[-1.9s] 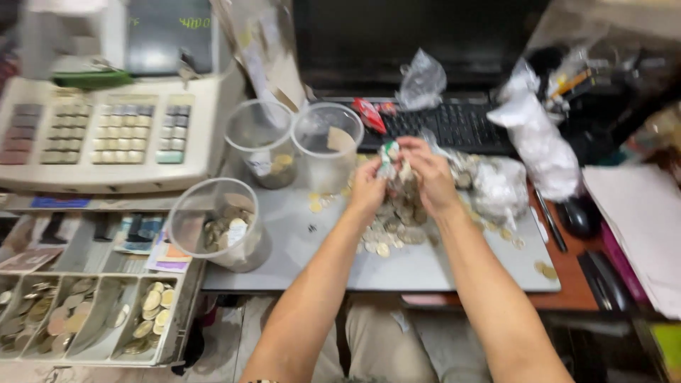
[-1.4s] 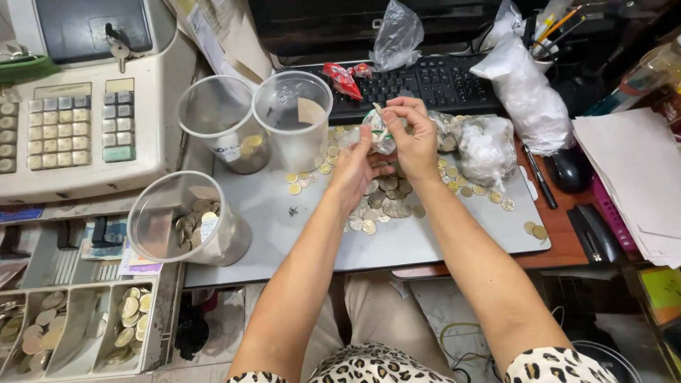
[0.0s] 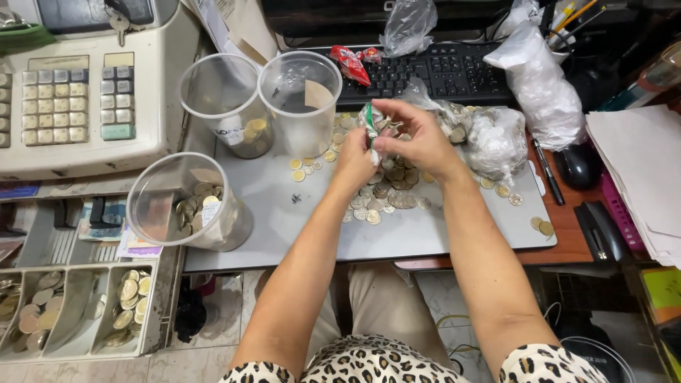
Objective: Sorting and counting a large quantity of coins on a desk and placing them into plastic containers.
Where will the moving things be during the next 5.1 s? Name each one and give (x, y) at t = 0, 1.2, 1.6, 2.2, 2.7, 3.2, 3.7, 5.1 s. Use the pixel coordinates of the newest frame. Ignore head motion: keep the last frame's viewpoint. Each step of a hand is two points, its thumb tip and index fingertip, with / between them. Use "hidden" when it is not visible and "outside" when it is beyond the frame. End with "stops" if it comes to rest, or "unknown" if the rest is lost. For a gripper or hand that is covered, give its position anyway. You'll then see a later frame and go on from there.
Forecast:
small crumpled green-and-white plastic bag: (375, 128) (442, 73) (446, 94) stops
clear plastic cup with brown label: (302, 103) (302, 103) (311, 106) (319, 217) (348, 305) (362, 299) (372, 282) (365, 282)
left hand: (396, 134)/(388, 149) (339, 106)/(314, 87) (334, 129)/(315, 133) (332, 275)/(287, 255) (351, 358)/(322, 314) (375, 343)/(337, 266) (379, 316)/(358, 246) (375, 317)/(349, 247)
right hand: (370, 140)/(375, 99) (459, 85)/(457, 81) unknown

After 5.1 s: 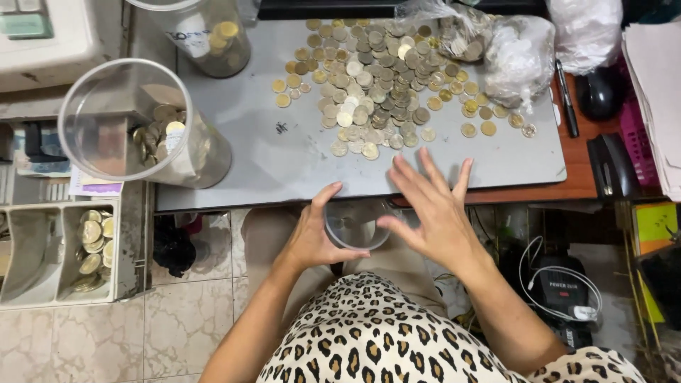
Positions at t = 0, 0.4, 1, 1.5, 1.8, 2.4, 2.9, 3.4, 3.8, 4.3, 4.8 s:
right hand: (375, 227)/(387, 177) (380, 233)/(388, 182) (370, 225)/(380, 167) (376, 212)/(386, 163) (347, 215)/(350, 168) (349, 236)/(347, 178) (351, 233)/(353, 177) (355, 246)/(351, 196) (371, 224)/(380, 180) (376, 196)/(389, 140) (372, 227)/(375, 176)

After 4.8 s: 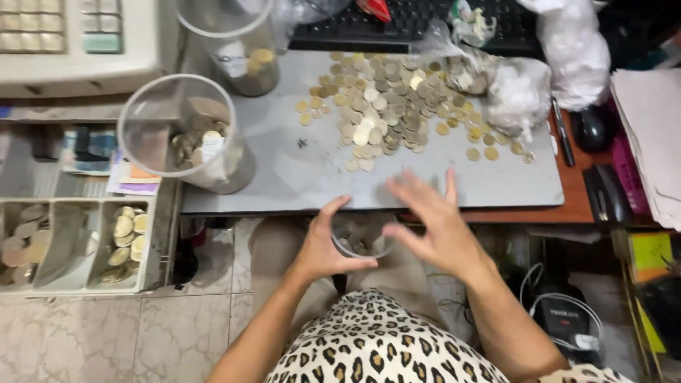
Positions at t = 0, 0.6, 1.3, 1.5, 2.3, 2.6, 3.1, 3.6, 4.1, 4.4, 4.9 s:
right hand: (383, 237)/(387, 189) (386, 226)/(398, 173) (398, 193)/(423, 147) (396, 221)/(405, 171) (390, 233)/(390, 199) (395, 174)/(415, 132) (388, 209)/(408, 153) (388, 204)/(410, 153) (386, 202)/(404, 155) (379, 214)/(389, 168) (379, 190)/(397, 143)

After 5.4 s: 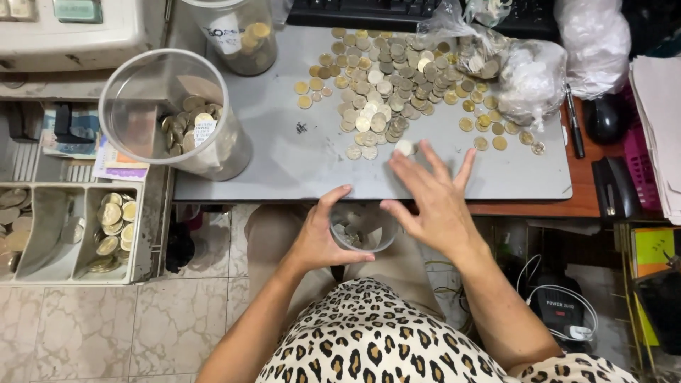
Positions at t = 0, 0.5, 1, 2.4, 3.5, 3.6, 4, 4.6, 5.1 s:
gold coin with silver rim: hidden hidden hidden hidden (362, 137) (362, 137) (348, 145) (336, 155) (336, 155)
left hand: (371, 261)/(347, 188) (370, 261)/(347, 187) (372, 260)/(347, 186) (367, 253)/(337, 179) stops
right hand: (379, 206)/(387, 166) (380, 228)/(382, 179) (376, 213)/(385, 172) (357, 224)/(358, 182) (362, 218)/(366, 177) (363, 205)/(373, 161) (338, 195)/(343, 156) (356, 185)/(369, 136) (361, 199)/(371, 150)

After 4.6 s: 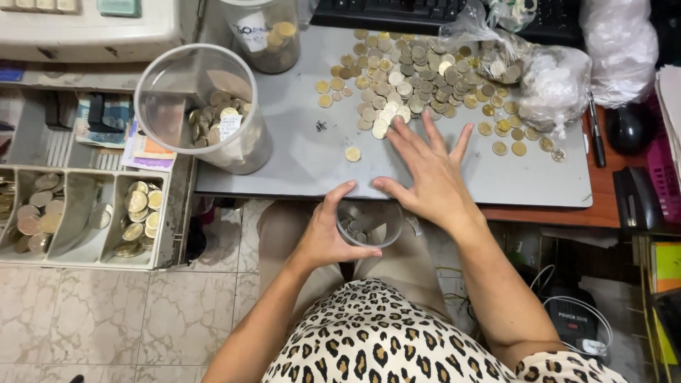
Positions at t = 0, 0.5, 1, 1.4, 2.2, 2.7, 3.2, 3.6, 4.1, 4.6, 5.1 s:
right hand: (371, 185)/(386, 137) (376, 198)/(388, 151) (368, 220)/(370, 183) (375, 211)/(375, 168) (388, 221)/(391, 172) (395, 204)/(405, 163) (389, 223)/(392, 175) (401, 134)/(431, 93) (395, 194)/(390, 168) (408, 200)/(423, 156) (406, 193)/(424, 144)

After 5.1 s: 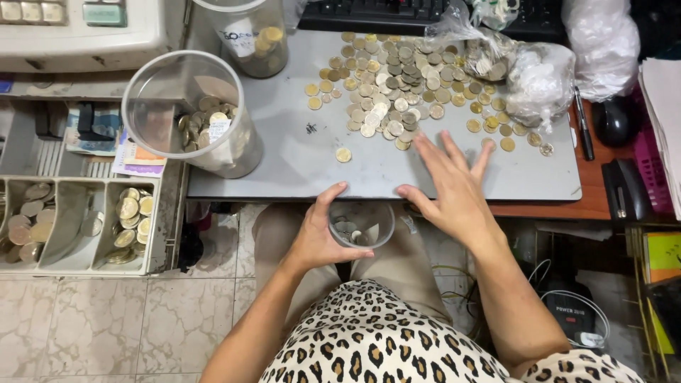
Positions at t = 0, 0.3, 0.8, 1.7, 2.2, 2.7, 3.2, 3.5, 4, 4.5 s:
gold coin: (402, 144) (402, 144) (402, 144) (436, 142) (436, 144) (436, 144) (436, 144) (436, 144) hidden hidden
right hand: (396, 191)/(412, 142) (388, 235)/(388, 188) (385, 236)/(390, 192) (409, 167)/(428, 135) (397, 194)/(398, 164) (370, 218)/(376, 174) (328, 170)/(326, 137) (338, 160)/(336, 132) (340, 76)/(320, 66) (356, 93)/(346, 93)

